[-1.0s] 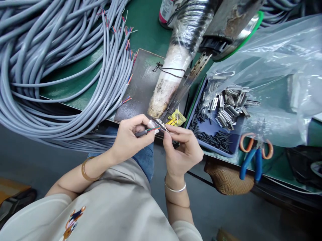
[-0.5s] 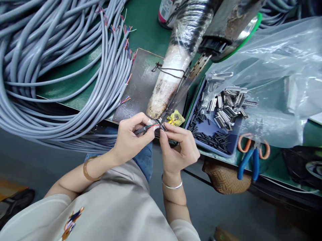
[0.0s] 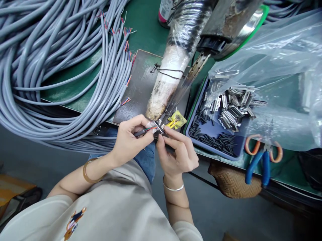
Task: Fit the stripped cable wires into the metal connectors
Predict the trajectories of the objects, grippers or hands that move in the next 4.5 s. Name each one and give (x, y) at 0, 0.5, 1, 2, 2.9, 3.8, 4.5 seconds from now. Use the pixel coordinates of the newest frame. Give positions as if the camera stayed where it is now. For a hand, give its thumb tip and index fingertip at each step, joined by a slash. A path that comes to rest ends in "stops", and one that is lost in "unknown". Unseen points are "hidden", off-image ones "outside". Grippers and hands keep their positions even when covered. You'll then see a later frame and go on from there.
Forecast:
grey cable with metal connector: (156, 128) (153, 133) (151, 139) (147, 138) (152, 131) (156, 125) (156, 127)
thin solder wire: (175, 120) (178, 117) (182, 137) (169, 130) (175, 122) (177, 117) (176, 119)
left hand: (156, 131)/(150, 133) (156, 138)/(145, 133) (155, 146)/(146, 139) (135, 144)/(133, 141) (155, 137)/(145, 136) (154, 128)/(148, 130) (155, 130)/(148, 131)
right hand: (158, 135)/(160, 139) (172, 137)/(174, 139) (179, 159)/(190, 157) (152, 147)/(154, 151) (158, 142)/(160, 145) (161, 135)/(163, 140) (160, 136)/(162, 141)

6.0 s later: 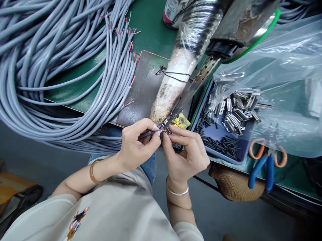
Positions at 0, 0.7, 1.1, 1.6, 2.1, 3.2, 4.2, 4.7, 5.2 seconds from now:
grey cable with metal connector: (162, 130) (162, 128) (161, 130) (162, 129) (162, 132) (156, 141) (163, 129) (163, 129) (161, 130)
thin solder wire: (181, 118) hidden hidden (179, 121) (186, 133) (182, 129) (179, 122) (182, 123) (181, 125)
left hand: (159, 132)/(155, 137) (159, 131)/(155, 136) (158, 132)/(154, 137) (159, 132)/(156, 136) (160, 137)/(155, 138) (157, 145)/(149, 143) (159, 132)/(154, 136) stops
right hand: (164, 133)/(166, 138) (163, 133)/(165, 137) (163, 135)/(167, 142) (164, 133)/(167, 139) (180, 143)/(180, 141) (166, 145)/(164, 143) (166, 136)/(167, 140) (165, 136)/(167, 143) (162, 139)/(164, 146)

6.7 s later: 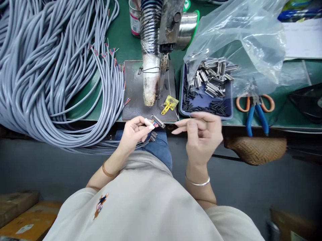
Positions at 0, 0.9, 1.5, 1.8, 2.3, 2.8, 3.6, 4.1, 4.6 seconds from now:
grey cable with metal connector: (156, 123) (154, 118) (154, 112) (155, 111) (155, 112) (155, 111) (159, 116) (159, 122) (156, 121)
thin solder wire: (176, 111) (170, 108) (167, 105) (166, 104) (168, 104) (167, 102) (168, 106) (169, 108) (173, 116)
left hand: (156, 126)/(147, 128) (154, 121)/(147, 124) (155, 113)/(151, 116) (156, 112)/(151, 116) (155, 113)/(150, 117) (153, 113)/(152, 117) (155, 123)/(156, 124) (153, 129)/(154, 133) (152, 128)/(154, 133)
right hand: (186, 121)/(187, 118) (163, 124)/(163, 127) (162, 120)/(162, 123) (162, 117)/(161, 119) (161, 119)/(161, 123) (161, 115)/(160, 117) (163, 119)/(165, 121) (164, 119)/(167, 122) (161, 133)/(163, 133)

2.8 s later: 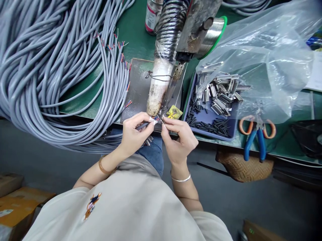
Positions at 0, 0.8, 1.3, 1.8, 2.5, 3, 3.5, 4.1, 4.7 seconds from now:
grey cable with metal connector: (157, 120) (160, 126) (159, 132) (156, 131) (158, 130) (166, 141) (160, 137) (161, 130) (157, 126)
thin solder wire: (172, 114) (172, 117) (173, 120) (175, 129) (176, 124) (203, 109) (198, 98) (190, 106) (178, 126)
small black sleeve: hidden hidden hidden hidden hidden hidden (208, 111) (197, 127) (166, 138)
left hand: (154, 122)/(153, 126) (155, 132)/(156, 134) (151, 140)/(152, 143) (151, 139)/(152, 143) (150, 138)/(154, 138) (157, 146)/(158, 145) (157, 142)/(151, 144) (156, 138)/(155, 140) (153, 133)/(151, 134)
right hand: (163, 125)/(162, 128) (164, 130)/(166, 133) (165, 131)/(167, 134) (160, 145)/(162, 145) (156, 140)/(155, 142) (211, 129)/(208, 132) (207, 108)/(207, 112) (195, 130)/(195, 129) (169, 140)/(167, 141)

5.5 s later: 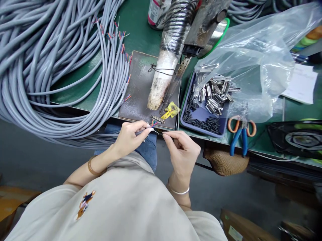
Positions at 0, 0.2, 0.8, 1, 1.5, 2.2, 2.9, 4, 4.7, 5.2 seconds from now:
grey cable with metal connector: (155, 123) (155, 123) (154, 122) (156, 126) (158, 129) (155, 123) (160, 115) (162, 111) stops
thin solder wire: (178, 119) (180, 119) (174, 116) (175, 118) (170, 116) (179, 123) (170, 109) (172, 104) stops
left hand: (151, 129)/(149, 131) (151, 130)/(150, 132) (151, 133)/(155, 130) (154, 138)/(155, 137) (154, 135)/(153, 139) (153, 128)/(150, 132) (153, 116)/(154, 120) (156, 115)/(156, 119) stops
right hand: (165, 134)/(162, 135) (164, 133)/(162, 137) (160, 134)/(158, 139) (158, 136)/(156, 143) (162, 130)/(158, 125) (184, 138)/(182, 134) (165, 122)/(168, 126) (162, 117)/(162, 119) (161, 118)/(162, 120) (161, 120)/(164, 123)

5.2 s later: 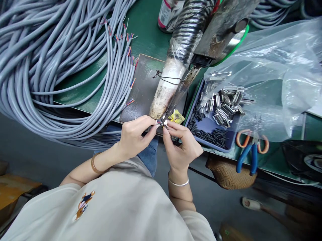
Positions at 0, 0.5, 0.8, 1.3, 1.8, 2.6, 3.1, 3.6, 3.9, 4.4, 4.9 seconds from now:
grey cable with metal connector: (162, 123) (160, 124) (159, 125) (162, 123) (162, 123) (161, 130) (145, 142) stops
grey cable with stripped wires: (129, 104) (129, 104) (129, 104) (129, 104) (129, 104) (129, 104) (129, 104) (127, 100) (152, 135) (142, 133) (154, 131)
thin solder wire: (175, 116) (175, 117) (185, 122) (175, 116) (176, 113) (179, 119) (211, 143) (196, 147) (198, 145) (182, 127) (176, 124)
left hand: (157, 125)/(158, 129) (156, 127)/(156, 131) (154, 128)/(154, 134) (156, 124)/(156, 127) (157, 124)/(158, 128) (156, 135)/(156, 140) (149, 162)/(145, 163) (128, 91)/(127, 91) (149, 136)/(146, 137) (145, 136)/(139, 138) (157, 137)/(150, 133)
right hand: (163, 129)/(165, 133) (165, 131)/(165, 131) (196, 146)/(210, 141) (164, 129)/(165, 132) (163, 130)/(164, 133) (175, 134)/(176, 136) (229, 209)/(205, 171) (193, 187)/(188, 168) (195, 178)/(192, 163) (182, 146)/(174, 142) (158, 134)/(156, 133)

